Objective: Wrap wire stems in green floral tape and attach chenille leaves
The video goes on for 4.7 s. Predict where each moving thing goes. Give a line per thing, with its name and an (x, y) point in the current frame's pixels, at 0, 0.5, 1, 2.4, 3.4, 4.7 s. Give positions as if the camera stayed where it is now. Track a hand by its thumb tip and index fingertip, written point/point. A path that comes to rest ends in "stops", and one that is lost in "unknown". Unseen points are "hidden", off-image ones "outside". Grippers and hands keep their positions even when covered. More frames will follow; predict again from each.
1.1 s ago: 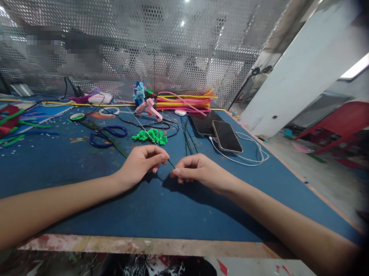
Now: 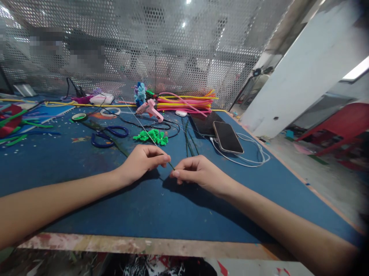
thin wire stem: (149, 136) (149, 135) (149, 135) (157, 145) (159, 143) (159, 142)
dark green floral tape strip: (116, 143) (116, 140) (116, 139) (115, 137) (113, 137) (112, 135)
left hand: (171, 157)/(167, 164) (167, 150)/(163, 158) (167, 147)/(162, 155) (162, 141)/(159, 152) (160, 141)/(158, 148) (158, 139)/(157, 145)
right hand: (169, 175)/(173, 180) (170, 172)/(175, 178) (171, 172)/(176, 178) (182, 156)/(185, 157) (184, 153)/(190, 155) (185, 147)/(183, 156)

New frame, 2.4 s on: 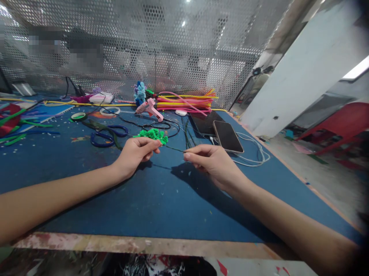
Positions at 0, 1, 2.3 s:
left hand: (162, 141)/(159, 151) (160, 140)/(158, 147) (158, 138)/(157, 144)
right hand: (182, 156)/(185, 156) (184, 152)/(191, 155) (185, 146)/(183, 156)

